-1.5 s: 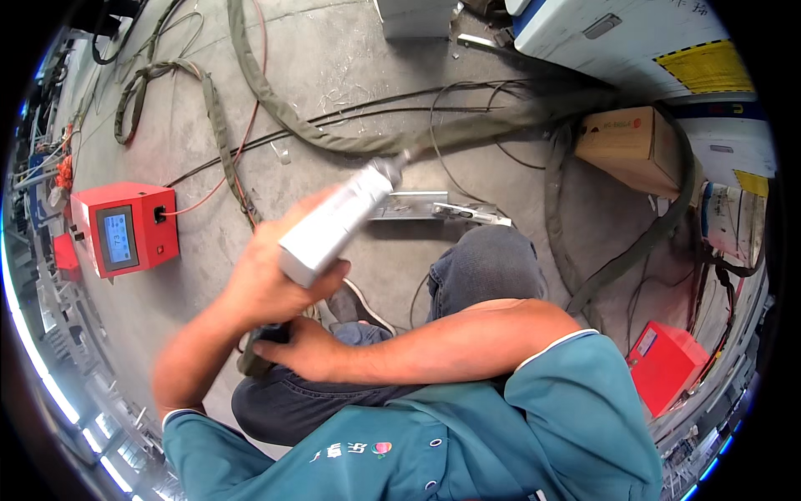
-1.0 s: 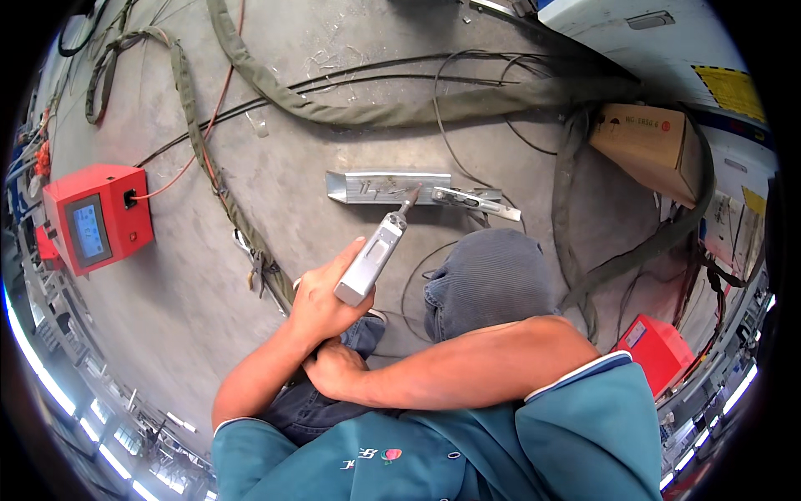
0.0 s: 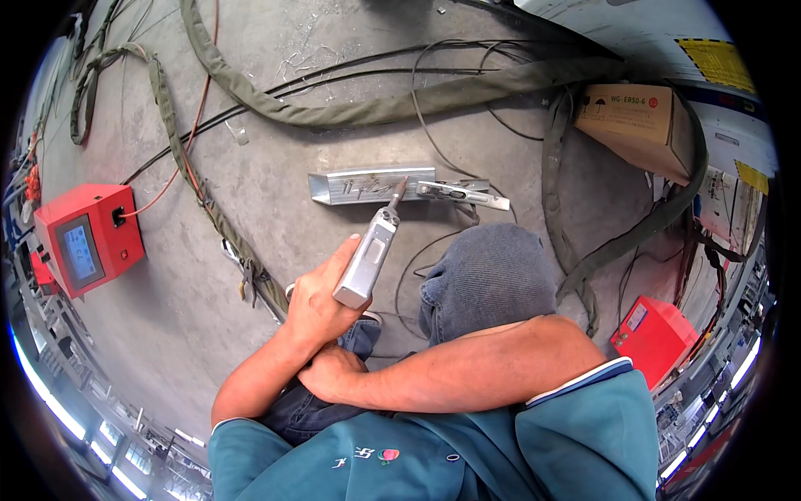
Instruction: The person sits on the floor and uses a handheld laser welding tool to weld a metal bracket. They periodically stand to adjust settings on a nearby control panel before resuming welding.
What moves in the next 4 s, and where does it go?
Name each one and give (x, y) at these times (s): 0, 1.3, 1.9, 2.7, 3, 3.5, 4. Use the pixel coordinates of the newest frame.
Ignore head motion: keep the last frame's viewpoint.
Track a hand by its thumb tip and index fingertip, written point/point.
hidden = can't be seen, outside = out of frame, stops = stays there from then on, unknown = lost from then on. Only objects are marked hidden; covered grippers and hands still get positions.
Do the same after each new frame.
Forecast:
left hand: (361, 288)/(357, 236) (355, 286)/(349, 243) (354, 284)/(349, 229) (361, 286)/(353, 239) (360, 286)/(352, 236) (357, 288)/(352, 234) (340, 289)/(356, 236)

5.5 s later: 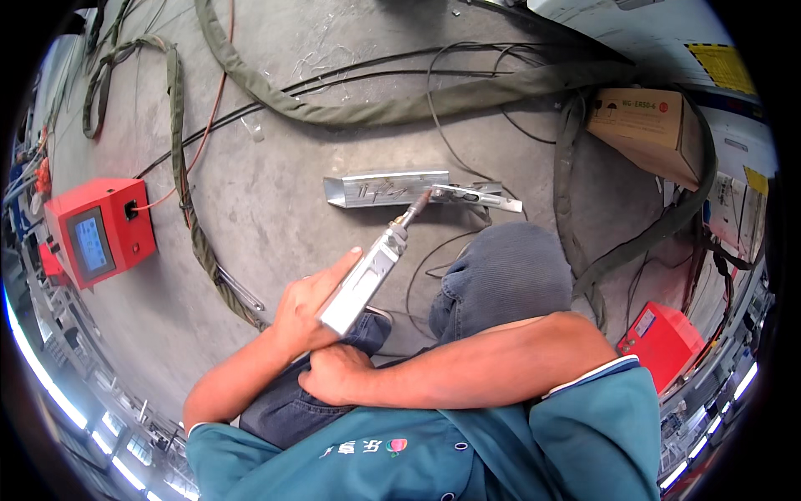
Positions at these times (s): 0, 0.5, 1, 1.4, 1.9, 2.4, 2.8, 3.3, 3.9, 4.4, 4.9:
silver handheld laser welding gun: (368, 276) (371, 255) (363, 261) (366, 257) (364, 253) (367, 259) (366, 262) (366, 263) (355, 268) (357, 266) (351, 247)
left hand: (353, 296)/(357, 246) (359, 278)/(364, 235) (354, 286)/(358, 236) (358, 280)/(360, 231) (359, 278)/(361, 227) (358, 282)/(362, 235) (357, 285)/(359, 240) (355, 283)/(359, 238) (353, 292)/(351, 244) (353, 292)/(350, 242) (343, 272)/(334, 222)
right hand: (305, 375)/(321, 366) (309, 370)/(323, 353) (307, 378)/(319, 362) (308, 379)/(318, 360) (305, 381)/(316, 360) (305, 380)/(316, 361) (305, 379)/(316, 360) (305, 381)/(316, 361) (301, 384)/(307, 356) (300, 384)/(309, 362) (302, 390)/(309, 372)

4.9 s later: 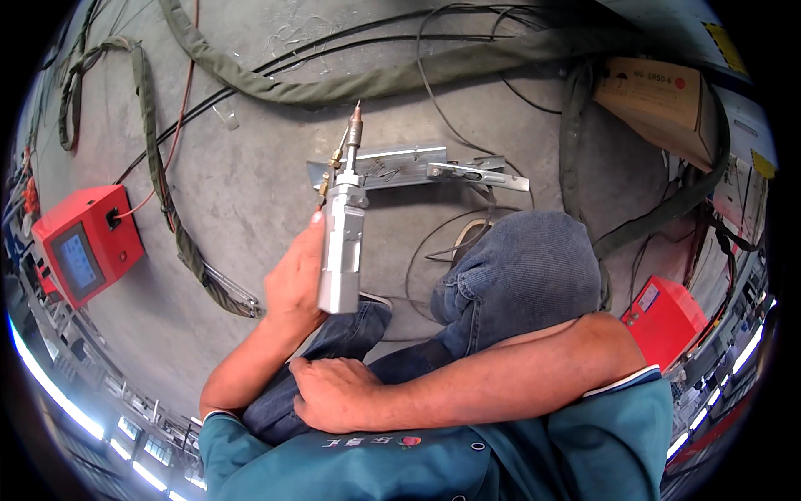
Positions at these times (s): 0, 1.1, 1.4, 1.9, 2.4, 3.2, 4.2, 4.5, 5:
silver handheld laser welding gun: (343, 240) (362, 246) (359, 255) (357, 275) (353, 268) (371, 274) (355, 264) stops
left hand: (336, 267)/(321, 215) (332, 268)/(341, 217) (339, 278)/(343, 225) (346, 294)/(350, 242) (342, 288)/(349, 238) (351, 294)/(355, 248) (345, 281)/(347, 233) stops

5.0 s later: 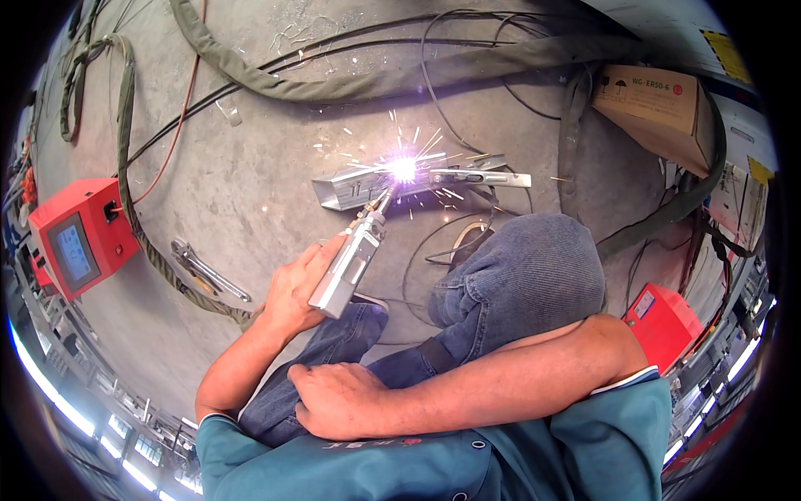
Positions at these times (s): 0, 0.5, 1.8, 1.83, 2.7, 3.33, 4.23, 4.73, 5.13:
silver handheld laser welding gun: (349, 263) (347, 274) (339, 264) (339, 265) (345, 243) (356, 279) (340, 274) (352, 279) (345, 274)
left hand: (340, 283)/(342, 232) (338, 289)/(341, 241) (345, 300)/(332, 234) (345, 300)/(332, 235) (330, 268)/(331, 217) (340, 297)/(342, 243) (336, 293)/(343, 244) (341, 297)/(352, 249) (337, 290)/(345, 242)

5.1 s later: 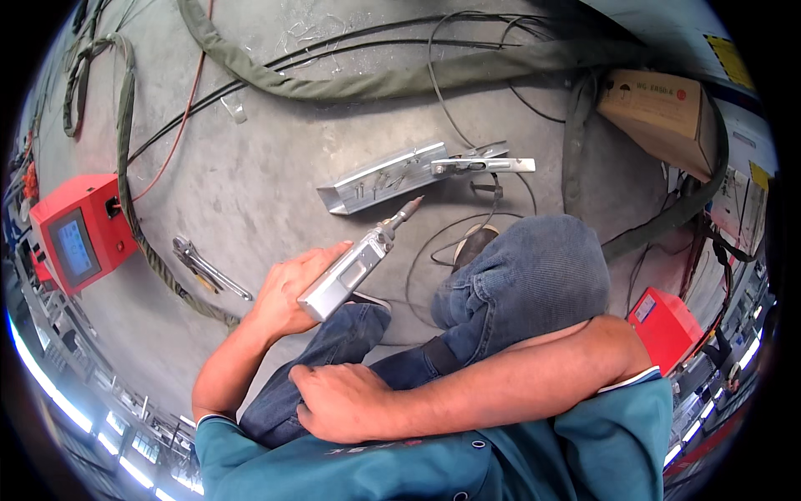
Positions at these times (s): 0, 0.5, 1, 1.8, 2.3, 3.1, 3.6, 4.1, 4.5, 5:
silver handheld laser welding gun: (349, 272) (348, 255) (347, 253) (349, 251) hidden hidden hidden hidden hidden hidden
right hand: (304, 405)/(312, 386) (304, 406)/(311, 387) (304, 405)/(311, 386) (299, 411)/(305, 392) (253, 452)/(257, 374) unknown

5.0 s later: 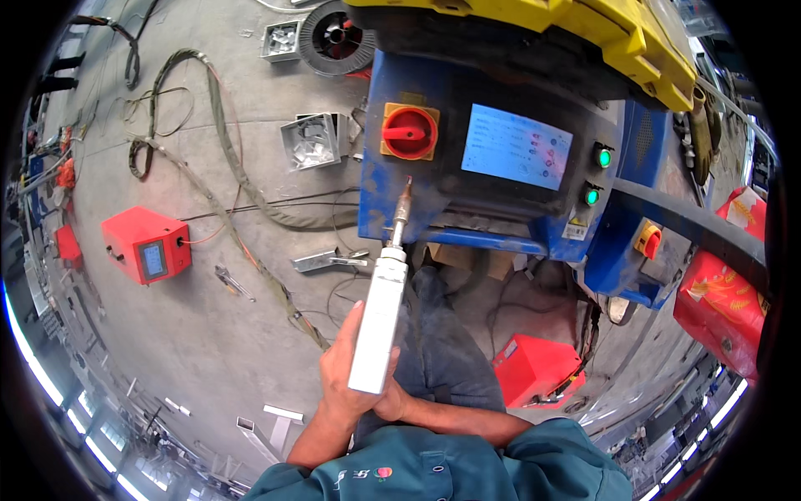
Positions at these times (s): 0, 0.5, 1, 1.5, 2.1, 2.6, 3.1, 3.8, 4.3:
silver handheld laser welding gun: (380, 318) (357, 333) (320, 278) (362, 269) (346, 302) (353, 283) (344, 284) (330, 281) (340, 307)
left hand: (396, 349)/(368, 314) (373, 363)/(325, 324) (344, 311)/(298, 269) (398, 323)/(320, 273) (375, 339)/(307, 289) (372, 313)/(335, 271) (360, 302)/(326, 268) (350, 304)/(324, 268) (359, 318)/(321, 279)
right hand: (358, 393)/(351, 382) (371, 369)/(362, 347) (473, 242)/(484, 213) (475, 226)/(482, 200) (481, 217)/(486, 201) (471, 246)/(485, 230) (467, 250)/(480, 236) stops

